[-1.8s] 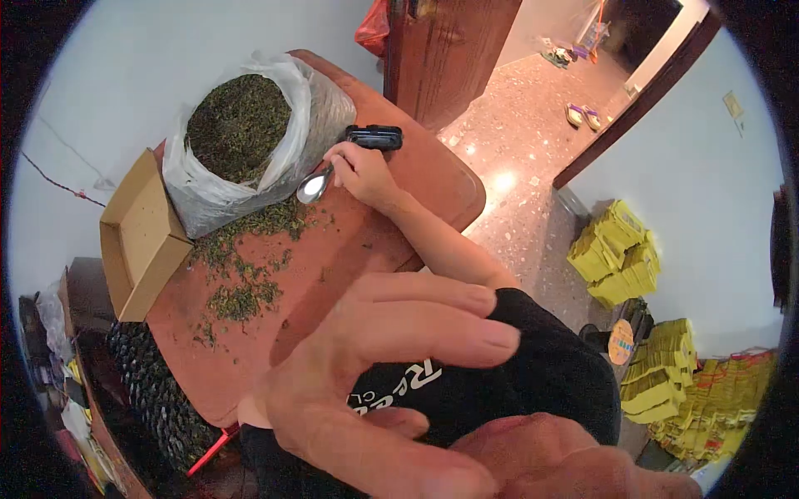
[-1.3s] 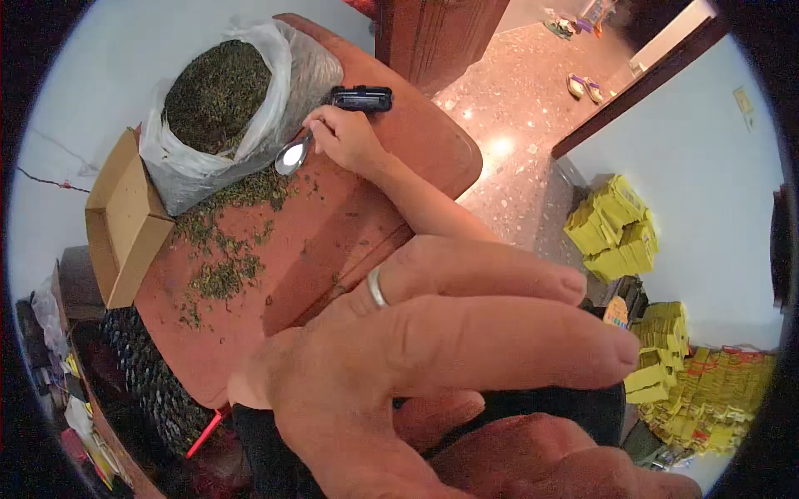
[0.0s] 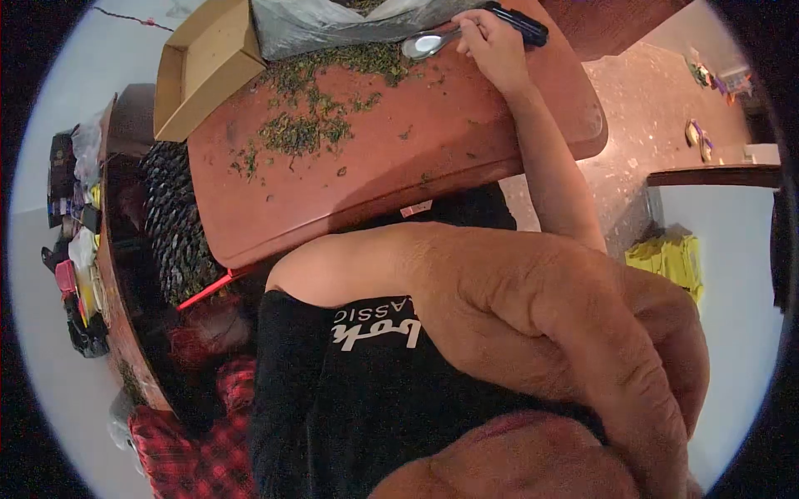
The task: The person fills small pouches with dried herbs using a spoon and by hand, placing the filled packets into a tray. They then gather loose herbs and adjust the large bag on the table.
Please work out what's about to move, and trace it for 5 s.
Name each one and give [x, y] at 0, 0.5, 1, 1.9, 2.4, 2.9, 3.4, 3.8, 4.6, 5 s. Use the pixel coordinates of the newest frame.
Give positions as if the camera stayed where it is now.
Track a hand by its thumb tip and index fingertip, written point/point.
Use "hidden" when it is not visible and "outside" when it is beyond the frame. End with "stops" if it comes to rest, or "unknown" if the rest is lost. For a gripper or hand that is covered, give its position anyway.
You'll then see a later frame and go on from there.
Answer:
large plastic bag of dried herbs: [350, 21] [350, 21] [350, 21] [350, 21] outside outside outside outside outside outside
metal spoon: [431, 44] [448, 41] [497, 53] [467, 39] [457, 52] [468, 52] [441, 41] stops
left hand: [617, 418]/outside [505, 285]/[541, 269] [340, 141]/[347, 120] [338, 72]/[341, 44] [364, 31]/[371, 5] [338, 37]/[346, 6] [305, 32]/[310, 15] [315, 31]/[319, 17] outside outside
right hand: [463, 21]/[457, 20] [481, 20]/[470, 18] [539, 43]/[527, 41] [503, 52]/[496, 39] [496, 57]/[487, 46] [502, 62]/[503, 54] [441, 18]/outside [422, 8]/outside outside outside

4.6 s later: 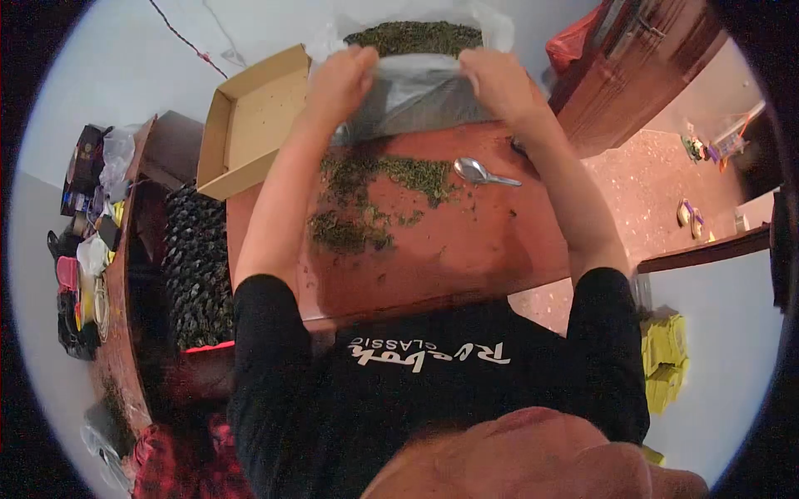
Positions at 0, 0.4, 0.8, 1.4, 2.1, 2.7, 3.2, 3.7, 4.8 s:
left hand: [366, 70]/[368, 63] [342, 49]/[346, 42] [386, 150]/[388, 140] [409, 156]/[407, 122] [364, 79]/[347, 58] [347, 72]/[332, 71] [321, 61]/[325, 51] [308, 76]/[315, 68] [395, 101]/[393, 88]
right hand: [473, 68]/[470, 64] [458, 26]/[458, 18] [469, 133]/[470, 126] [477, 45]/[477, 30] [500, 54]/[506, 55] [487, 52]/[489, 52] [512, 60]/[510, 57] [520, 51]/[523, 35] [437, 33]/[429, 30]

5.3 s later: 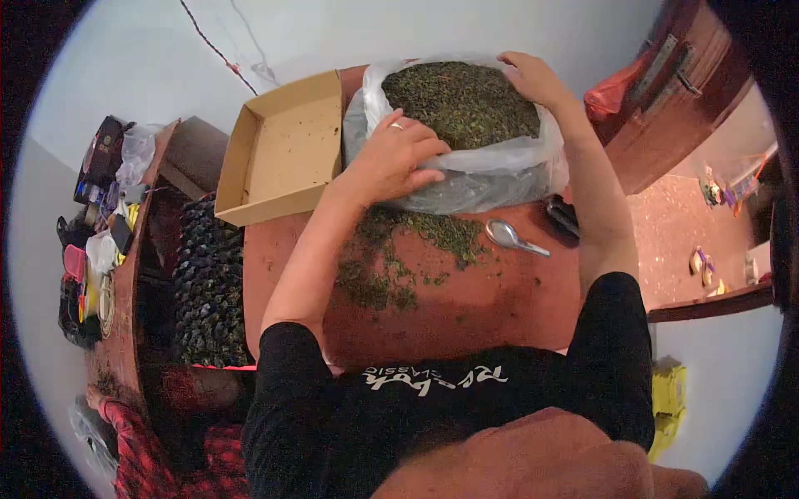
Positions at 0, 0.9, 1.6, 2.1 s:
left hand: [438, 175]/[443, 151] [432, 266]/[440, 242] [406, 342]/[409, 337] [381, 356]/[383, 351]
right hand: [503, 71]/[499, 56] [687, 472]/[700, 473] unknown

